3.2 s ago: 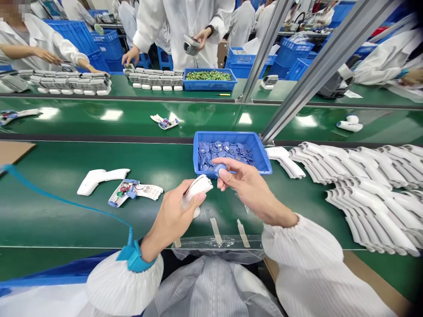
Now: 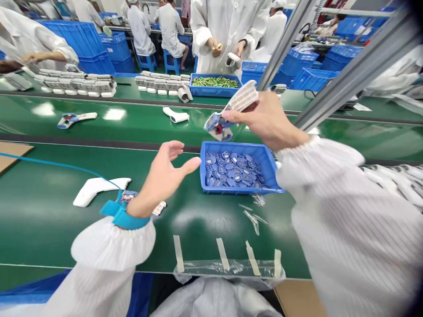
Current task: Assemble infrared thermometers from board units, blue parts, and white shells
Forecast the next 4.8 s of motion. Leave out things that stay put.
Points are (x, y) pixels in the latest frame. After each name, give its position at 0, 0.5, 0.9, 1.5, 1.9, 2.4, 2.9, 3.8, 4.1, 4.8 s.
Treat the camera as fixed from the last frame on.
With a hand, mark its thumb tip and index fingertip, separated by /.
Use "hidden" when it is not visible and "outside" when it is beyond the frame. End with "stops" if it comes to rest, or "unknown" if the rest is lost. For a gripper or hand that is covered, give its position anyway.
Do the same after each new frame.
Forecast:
thermometer board unit: (228, 114) (248, 255) (215, 218) (240, 245) (227, 235) (234, 232) (230, 238) (209, 247) (217, 236) (202, 234)
white thermometer shell: (300, 177) (300, 177) (300, 177) (293, 186) (271, 231) (231, 244) (227, 247) hidden hidden hidden
left hand: (201, 159)/(187, 147) (246, 249)/(245, 249) (223, 225)/(202, 214) (238, 232)/(231, 225) (226, 217)/(232, 226) (234, 252)/(223, 220) (218, 249)/(213, 222) (218, 252)/(217, 244) (222, 244)/(219, 234) (185, 242)/(197, 224)
right hand: (223, 115)/(228, 115) (254, 252)/(250, 256) (264, 217)/(265, 221) (295, 193)/(298, 189) (288, 248)/(286, 228) (235, 255)/(238, 252) (236, 267)/(231, 270) (208, 215)/(217, 244) (223, 203)/(220, 229) (225, 166)/(219, 160)

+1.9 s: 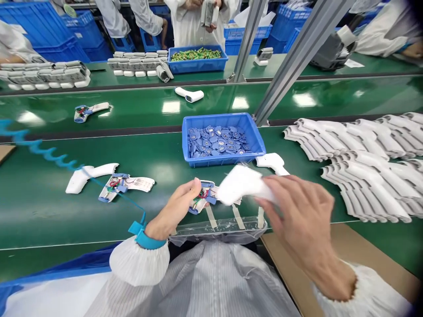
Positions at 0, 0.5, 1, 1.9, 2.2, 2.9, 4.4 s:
thermometer board unit: (206, 195) (214, 194) (211, 200) (178, 215) (183, 209) (181, 204) (197, 182)
white thermometer shell: (245, 185) (211, 203) (207, 206) hidden hidden hidden hidden
left hand: (205, 180)/(214, 190) (214, 209)/(206, 187) (201, 210)/(197, 189) (202, 213)/(202, 208) (205, 206)/(204, 200) (172, 210)/(182, 194) (203, 187)/(203, 182)
right hand: (261, 198)/(259, 182) (216, 212)/(220, 211) (213, 219)/(213, 224) (184, 179)/(195, 203) (197, 166)/(199, 191) (206, 138)/(201, 134) (214, 179)/(206, 177)

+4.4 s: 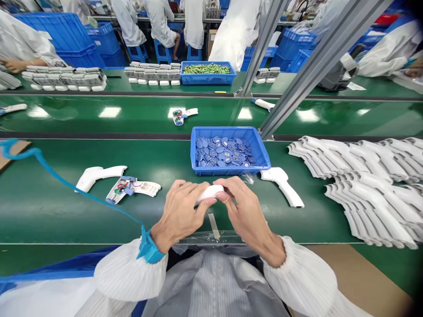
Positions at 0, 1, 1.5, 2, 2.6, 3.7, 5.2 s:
thermometer board unit: (210, 193) (209, 217) (208, 208) (152, 101) stops
thermometer board unit: (184, 114) (184, 114) (184, 114) (215, 113) (206, 118) (227, 220) (204, 227)
left hand: (210, 196)/(210, 191) (185, 190)/(188, 206) (199, 185)/(187, 201) unknown
right hand: (222, 190)/(214, 186) (211, 209)/(210, 221) (208, 211)/(210, 214) (216, 114)/(219, 110) (218, 129)/(222, 116) (279, 188)/(290, 183) (204, 187)/(214, 212)

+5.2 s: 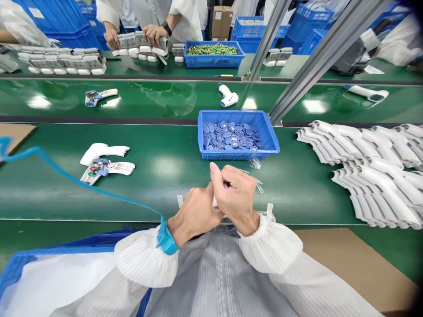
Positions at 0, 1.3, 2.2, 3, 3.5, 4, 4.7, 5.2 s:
thermometer board unit: (215, 202) (183, 174) (214, 164) (233, 177) (225, 191) (206, 199) (155, 82) (219, 92)
thermometer board unit: (100, 96) (100, 96) (100, 96) (100, 96) (100, 96) (100, 96) (100, 96) (237, 14)
small blue cap: hidden (227, 123) (223, 163) hidden hidden hidden hidden hidden
left hand: (220, 205)/(222, 200) (189, 164)/(187, 173) (219, 173)/(217, 160) (233, 182)/(225, 178) (210, 167)/(204, 184) (192, 158)/(194, 177) (153, 82)/(151, 89) (212, 73)/(208, 76)
right hand: (215, 166)/(224, 191) (226, 122)/(219, 123) (228, 165)/(206, 151) (242, 175)/(230, 171) (227, 193)/(222, 185) (202, 200)/(204, 201) (253, 188)/(248, 178) unknown

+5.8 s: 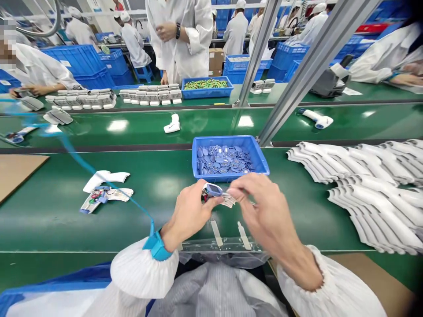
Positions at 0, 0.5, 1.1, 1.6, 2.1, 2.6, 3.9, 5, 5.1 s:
thermometer board unit: (217, 194) (226, 214) (237, 224) (212, 215) (212, 214) (190, 225) (168, 194) (212, 206) (209, 208)
white thermometer shell: hidden hidden (314, 186) (243, 213) (209, 217) hidden hidden hidden hidden
stack of white shells: hidden hidden (316, 194) (308, 196) stops
left hand: (223, 200)/(213, 196) (221, 206)/(218, 210) (227, 210)/(224, 215) (215, 201)/(222, 209) (223, 225)/(218, 211) (210, 226)/(210, 219) (187, 198)/(180, 194) (215, 203)/(213, 198) (206, 197)/(205, 200)
right hand: (233, 186)/(231, 194) (285, 208)/(286, 204) (321, 204)/(331, 198) (258, 222)/(261, 207) (213, 207)/(214, 206) (203, 188)/(208, 210) (211, 157)/(207, 155) (223, 199)/(215, 196) (222, 203)/(215, 199)

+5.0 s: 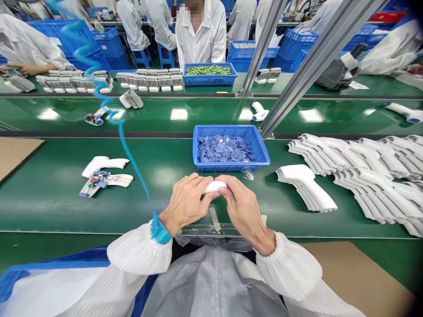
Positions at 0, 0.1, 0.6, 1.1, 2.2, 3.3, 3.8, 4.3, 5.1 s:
thermometer board unit: (215, 187) (212, 189) (213, 196) (207, 200) (217, 209) (186, 95) stops
thermometer board unit: (97, 116) (97, 116) (97, 116) (97, 116) (97, 116) (155, 108) (163, 107) (198, 187) (210, 191)
left hand: (215, 189)/(213, 185) (207, 183)/(205, 186) (192, 181)/(197, 194) (201, 160)/(197, 178) (226, 203)/(214, 195) (161, 99)/(158, 101) (167, 113)/(164, 115) (207, 196)/(202, 193) (210, 191)/(212, 191)
right hand: (224, 185)/(215, 182) (222, 188)/(216, 184) (222, 190)/(221, 203) (202, 202)/(208, 208) (225, 212)/(223, 205) unknown

